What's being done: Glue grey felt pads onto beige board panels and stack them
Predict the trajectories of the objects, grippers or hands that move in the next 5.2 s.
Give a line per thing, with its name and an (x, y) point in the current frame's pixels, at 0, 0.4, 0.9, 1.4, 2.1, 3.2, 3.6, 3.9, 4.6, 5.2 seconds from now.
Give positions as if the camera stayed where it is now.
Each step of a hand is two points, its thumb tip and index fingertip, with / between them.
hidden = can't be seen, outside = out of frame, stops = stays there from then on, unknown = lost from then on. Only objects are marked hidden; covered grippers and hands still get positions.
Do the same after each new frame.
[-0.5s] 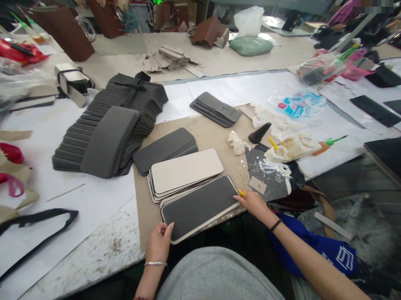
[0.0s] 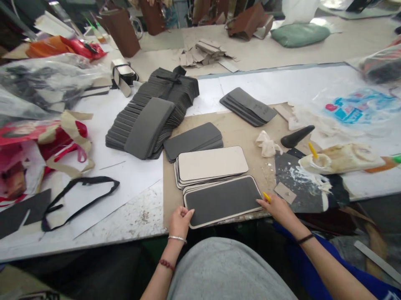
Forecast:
grey felt pad: (223, 200) (222, 202) (221, 202) (224, 201) (226, 202) (226, 201) (223, 203) (223, 201) (228, 195) (223, 213)
beige board panel: (223, 201) (223, 201) (223, 201) (223, 201) (226, 203) (225, 202) (223, 203) (223, 202) (229, 196) (224, 213)
yellow-handled glue brush: (268, 198) (266, 199) (267, 198) (267, 199) (266, 202) (278, 203) (276, 200) (276, 200) (280, 192) (214, 197)
left hand: (193, 209)/(188, 216) (193, 210)/(185, 210) (194, 209)/(185, 209) (194, 209)/(186, 211) (197, 210)/(189, 217) (269, 234)/(279, 226) (264, 228)/(273, 217) (265, 228)/(272, 216) (237, 229)/(236, 230) (163, 215)/(172, 206)
right hand: (259, 200)/(264, 205) (260, 201)/(264, 202) (261, 200)/(265, 200) (261, 200)/(265, 200) (263, 203)/(263, 201) (263, 200)/(265, 198) (263, 197)/(259, 194) (262, 195)/(260, 193) (261, 196)/(271, 197) unknown

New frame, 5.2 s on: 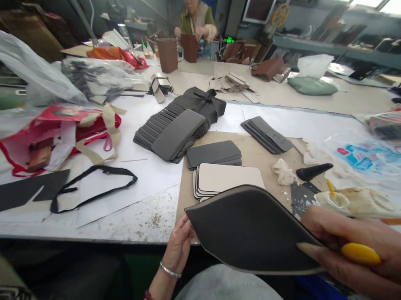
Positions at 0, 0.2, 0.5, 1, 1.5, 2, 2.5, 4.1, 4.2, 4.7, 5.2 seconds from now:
grey felt pad: (251, 231) (225, 210) (147, 204) (139, 203) (140, 201) (146, 201) (144, 201) (144, 202) (143, 201) (138, 204) (138, 204)
beige board panel: (251, 231) (224, 211) (145, 205) (137, 203) (139, 202) (145, 202) (144, 202) (143, 202) (142, 202) (138, 205) (138, 205)
yellow-handled glue brush: (244, 212) (224, 210) (196, 207) (186, 207) (186, 206) (187, 206) (187, 206) (179, 191) (178, 190) (205, 198) (244, 220)
black fabric strap: (93, 185) (93, 185) (93, 185) (93, 185) (93, 185) (100, 184) (26, 167) (71, 178) stops
left hand: (190, 220)/(193, 213) (168, 218)/(173, 211) (114, 209)/(113, 207) (104, 204)/(103, 205) (103, 204)/(103, 206) (91, 205)/(92, 199) outside (105, 229)/(105, 216) (94, 231)/(97, 217) (132, 234)/(133, 234) (196, 235)/(195, 234)

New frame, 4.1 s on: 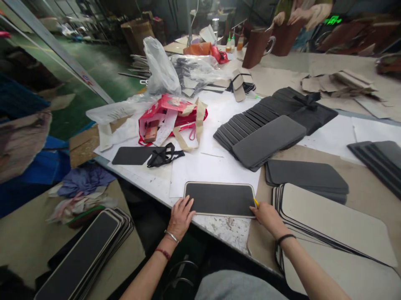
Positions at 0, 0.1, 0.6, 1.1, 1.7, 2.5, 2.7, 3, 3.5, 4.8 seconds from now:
yellow-handled glue brush: (257, 204) (256, 203) (339, 249) outside (356, 290) (356, 289) (364, 293) (368, 284) outside outside
left hand: (192, 211)/(193, 199) (186, 209)/(188, 198) (224, 233)/(224, 233) (287, 270)/(282, 266) (285, 252)/(282, 261) (289, 252)/(286, 269) (294, 253)/(284, 253) (296, 259)/(293, 251) (301, 284)/(308, 274) (298, 277)/(298, 273)
right hand: (251, 207)/(256, 213) (252, 206)/(257, 212) (349, 221)/(322, 229) outside/(384, 297) (379, 278)/(358, 283) (384, 285)/(362, 286) outside/(373, 292) (375, 281)/(364, 279) outside outside

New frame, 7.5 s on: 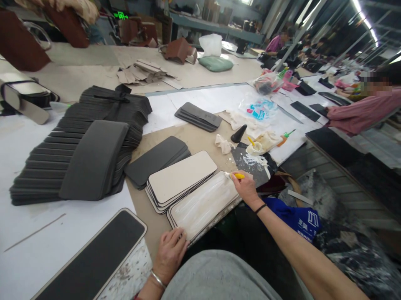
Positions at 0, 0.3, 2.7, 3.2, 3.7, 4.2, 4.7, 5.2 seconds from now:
yellow-handled glue brush: (235, 176) (225, 195) (188, 138) (188, 139) (156, 135) (234, 166) (240, 188) (235, 185)
grey felt pad: (155, 159) (155, 159) (161, 157) (158, 156) (146, 154) (174, 180) (206, 204) (205, 203)
right hand: (231, 176)/(230, 177) (220, 198)/(218, 197) (186, 141)/(190, 142) (181, 142)/(182, 142) (163, 139)/(158, 138) (222, 171)/(227, 173) (236, 190)/(236, 191) (234, 188)/(236, 189)

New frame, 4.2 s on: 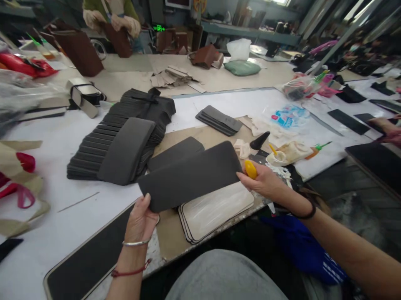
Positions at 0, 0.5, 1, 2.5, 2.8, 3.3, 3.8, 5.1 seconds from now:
yellow-handled glue brush: (252, 172) (256, 197) (250, 193) (254, 188) (252, 190) (255, 198) (254, 202) (157, 208)
grey felt pad: (190, 177) (219, 205) (219, 203) (222, 204) (222, 204) (219, 209) (214, 214) (99, 255)
beige board panel: (217, 210) (217, 210) (217, 210) (218, 207) (219, 207) (218, 210) (214, 214) (109, 249)
left hand: (151, 195)/(153, 190) (193, 220)/(191, 232) (194, 218)/(192, 228) (195, 220)/(193, 229) (195, 219)/(192, 229) (186, 226)/(183, 230) (182, 230)/(177, 241) outside
right hand: (239, 175)/(244, 179) (251, 198)/(251, 199) (248, 196)/(251, 197) (250, 193)/(251, 193) (250, 194)/(252, 194) (247, 201)/(252, 201) (243, 204)/(248, 207) (148, 216)/(153, 218)

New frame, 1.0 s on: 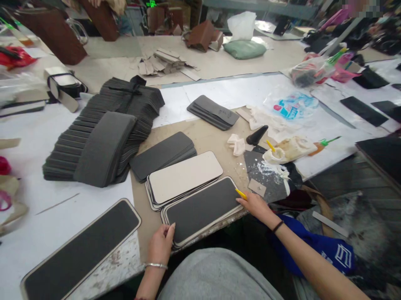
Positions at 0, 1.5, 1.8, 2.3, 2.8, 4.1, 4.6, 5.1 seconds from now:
yellow-handled glue brush: (242, 195) (246, 190) (243, 192) (245, 203) (243, 207) (134, 213) (137, 211) (140, 209)
grey felt pad: (203, 208) (205, 209) (206, 210) (203, 214) (198, 219) (75, 260) (79, 256) (85, 248)
beige board panel: (203, 210) (205, 210) (206, 211) (203, 215) (197, 220) (76, 260) (80, 257) (86, 249)
left hand: (175, 223)/(173, 235) (176, 225)/(174, 236) (176, 225)/(172, 236) (165, 233)/(163, 236) (161, 238)/(156, 248) outside outside (23, 299)/outside
right hand: (239, 199)/(243, 200) (241, 195)/(243, 195) (241, 197)/(243, 196) (236, 205)/(242, 206) (231, 209)/(237, 212) (124, 223)/(130, 223) (129, 219)/(136, 220) (130, 218)/(141, 216)

